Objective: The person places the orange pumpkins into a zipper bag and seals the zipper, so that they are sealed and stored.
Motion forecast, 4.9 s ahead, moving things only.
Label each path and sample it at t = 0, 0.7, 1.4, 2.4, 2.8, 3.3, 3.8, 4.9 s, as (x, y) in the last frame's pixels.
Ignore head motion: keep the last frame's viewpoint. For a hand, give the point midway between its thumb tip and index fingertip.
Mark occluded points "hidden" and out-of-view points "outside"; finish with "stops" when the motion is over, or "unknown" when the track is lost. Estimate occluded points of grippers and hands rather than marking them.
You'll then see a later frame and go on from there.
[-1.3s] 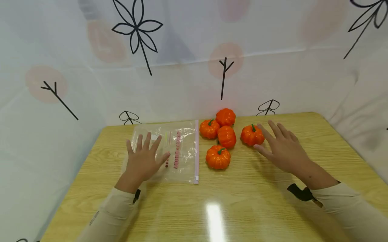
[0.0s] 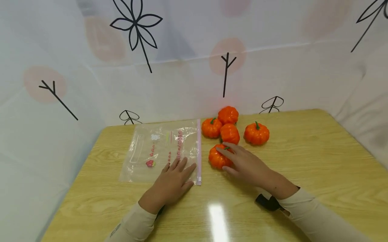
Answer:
clear plastic zipper bag with pink zipper: (164, 152) (163, 154) (159, 159) stops
small orange pumpkin: (220, 157) (220, 157) (218, 161) (217, 164) (217, 163) (217, 162) (213, 161) (203, 159)
left hand: (200, 174) (198, 174) (197, 176) (191, 179) (191, 179) (192, 179) (193, 179) (195, 175)
right hand: (226, 159) (225, 161) (223, 164) (221, 167) (221, 166) (220, 162) (217, 161) (207, 160)

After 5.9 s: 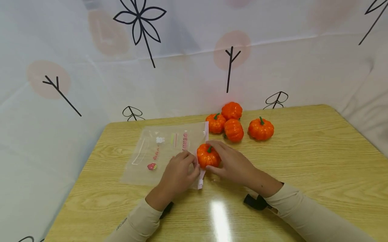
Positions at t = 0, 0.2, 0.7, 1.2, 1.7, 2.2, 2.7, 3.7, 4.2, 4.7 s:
clear plastic zipper bag with pink zipper: (168, 155) (169, 156) (171, 161) (171, 163) (169, 163) stops
small orange pumpkin: (209, 156) (210, 156) (209, 158) (208, 160) (206, 160) (203, 160) (202, 161) (195, 161) (193, 161) (191, 159)
left hand: (203, 168) (205, 170) (211, 174) stops
right hand: (211, 156) (212, 156) (213, 159) (213, 159) (214, 159) (216, 165) (215, 164) (212, 165) (212, 165) (225, 144)

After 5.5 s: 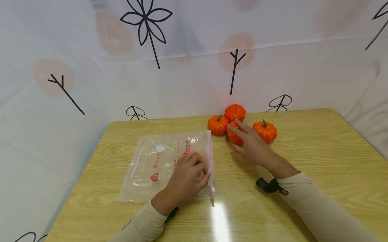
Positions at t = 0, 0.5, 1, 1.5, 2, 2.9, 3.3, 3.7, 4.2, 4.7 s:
small orange pumpkin: (236, 133) (240, 135) (238, 138) (231, 145) (226, 149) (220, 156) (217, 157) stops
right hand: (237, 136) (241, 136) (243, 138) (237, 145) (232, 149) (224, 156) stops

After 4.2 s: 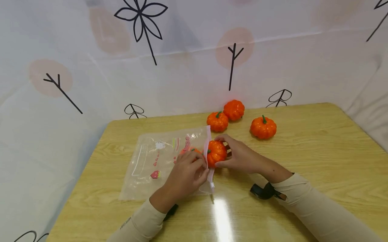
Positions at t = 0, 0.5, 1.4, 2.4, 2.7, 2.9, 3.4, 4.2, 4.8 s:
small orange pumpkin: (215, 153) (215, 154) (213, 152) (210, 154) (209, 155) (209, 156) (208, 156) (204, 157) (199, 156)

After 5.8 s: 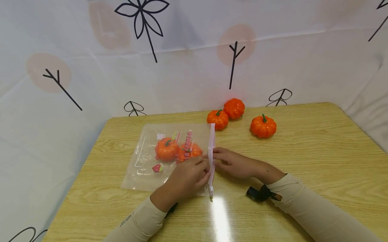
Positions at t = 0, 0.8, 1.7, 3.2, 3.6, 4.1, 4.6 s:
small orange pumpkin: (218, 120) (218, 120) (218, 120) (217, 122) (219, 126) (222, 130) (224, 136)
right hand: (214, 160) (218, 160) (226, 128) (223, 127) (225, 129) (228, 135) (231, 141)

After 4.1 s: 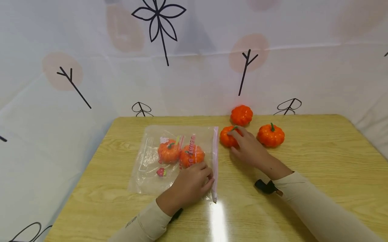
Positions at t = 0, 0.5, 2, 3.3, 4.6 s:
small orange pumpkin: (230, 136) (232, 143) (229, 149) (226, 154) (220, 158)
right hand: (236, 141) (239, 148) (235, 145) (230, 153) (225, 157)

